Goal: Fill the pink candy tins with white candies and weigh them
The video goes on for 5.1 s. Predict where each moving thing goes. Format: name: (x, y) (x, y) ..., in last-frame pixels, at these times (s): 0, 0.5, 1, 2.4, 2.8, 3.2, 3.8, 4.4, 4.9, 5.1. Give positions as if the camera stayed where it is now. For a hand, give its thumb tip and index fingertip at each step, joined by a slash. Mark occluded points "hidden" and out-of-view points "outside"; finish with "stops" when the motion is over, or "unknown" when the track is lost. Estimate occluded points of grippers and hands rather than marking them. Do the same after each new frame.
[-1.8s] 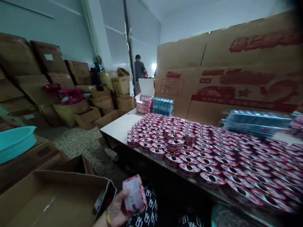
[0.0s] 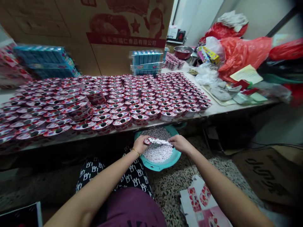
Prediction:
pink oval candy tin: (148, 141) (149, 141) (138, 140) (141, 139) (137, 140) (146, 143) (141, 143) (61, 92) hidden hidden
metal scoop: (161, 143) (161, 140) (158, 145) (164, 148) (162, 147) (166, 146) (155, 148) hidden hidden hidden
left hand: (149, 145)/(151, 138) (149, 145)/(150, 138) (140, 145)/(138, 137) (141, 144)/(141, 137) (137, 144)/(138, 138) (144, 146)/(147, 139) (140, 149)/(141, 141) (65, 115)/(43, 96) (85, 116)/(77, 95) (83, 115)/(77, 97)
right hand: (171, 144)/(167, 146) (169, 138)/(166, 139) (164, 149)/(161, 149) (171, 148)/(168, 149) (171, 149)/(166, 149) (177, 148)/(170, 146) (157, 144)/(153, 142) (68, 90)/(56, 80) (86, 98)/(84, 89) (92, 102)/(80, 89)

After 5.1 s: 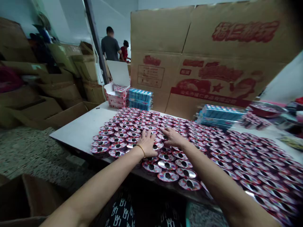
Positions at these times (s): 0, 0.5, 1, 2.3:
bunch of pink candy tins: (154, 146) (154, 145) (156, 144) (167, 140)
small bunch of pink candy tins: (168, 141) (240, 213) (269, 217) outside
left hand: (156, 155)/(155, 135) (160, 154)/(157, 134) (161, 155)/(160, 141) (170, 153)/(169, 142)
right hand: (163, 142)/(158, 127) (230, 217)/(229, 183) (265, 226)/(268, 199) outside

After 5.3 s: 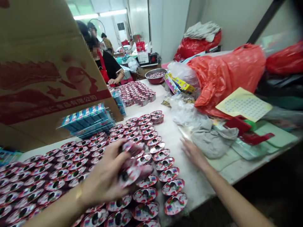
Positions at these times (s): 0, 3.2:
bunch of pink candy tins: (134, 164) (182, 149)
right hand: (182, 146)/(179, 137) (178, 153)/(177, 138)

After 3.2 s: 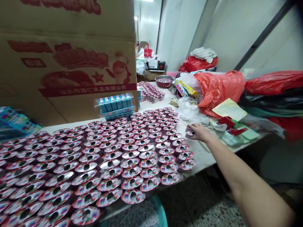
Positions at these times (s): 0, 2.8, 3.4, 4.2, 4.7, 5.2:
right hand: (188, 136)/(187, 126) outside outside outside outside outside

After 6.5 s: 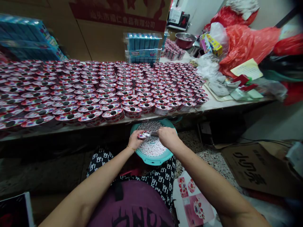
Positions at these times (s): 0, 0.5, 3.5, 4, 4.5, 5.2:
metal scoop: (154, 134) (153, 142) (150, 146) (156, 138) (148, 141) (157, 138)
pink oval candy tin: hidden hidden hidden (105, 157) (129, 138) (144, 138)
right hand: (161, 134)/(160, 136) (159, 136)/(153, 133) (160, 148)/(159, 148) (163, 142)/(162, 143) (154, 146)/(151, 147) (166, 139)/(162, 140)

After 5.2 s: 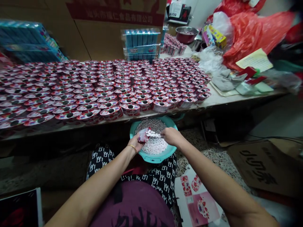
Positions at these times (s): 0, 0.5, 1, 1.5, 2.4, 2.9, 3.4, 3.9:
metal scoop: (155, 135) (162, 133) (151, 139) (153, 133) (158, 139) (168, 142) stops
pink oval candy tin: (143, 136) (143, 134) (132, 133) (139, 132) (142, 131) (145, 132) (145, 132) (146, 134)
left hand: (139, 133)/(140, 131) (138, 132)/(140, 129) (128, 132)/(129, 129) (135, 132)/(136, 128) (138, 133)/(140, 131) (141, 134)/(143, 133) (141, 133)/(142, 132) (143, 135)/(145, 133)
right hand: (165, 136)/(162, 137) (174, 134)/(169, 134) (152, 147)/(149, 147) (164, 136)/(160, 138) (170, 139)/(166, 140) (148, 134)/(145, 133) (148, 132)/(145, 128) (150, 129)/(147, 126)

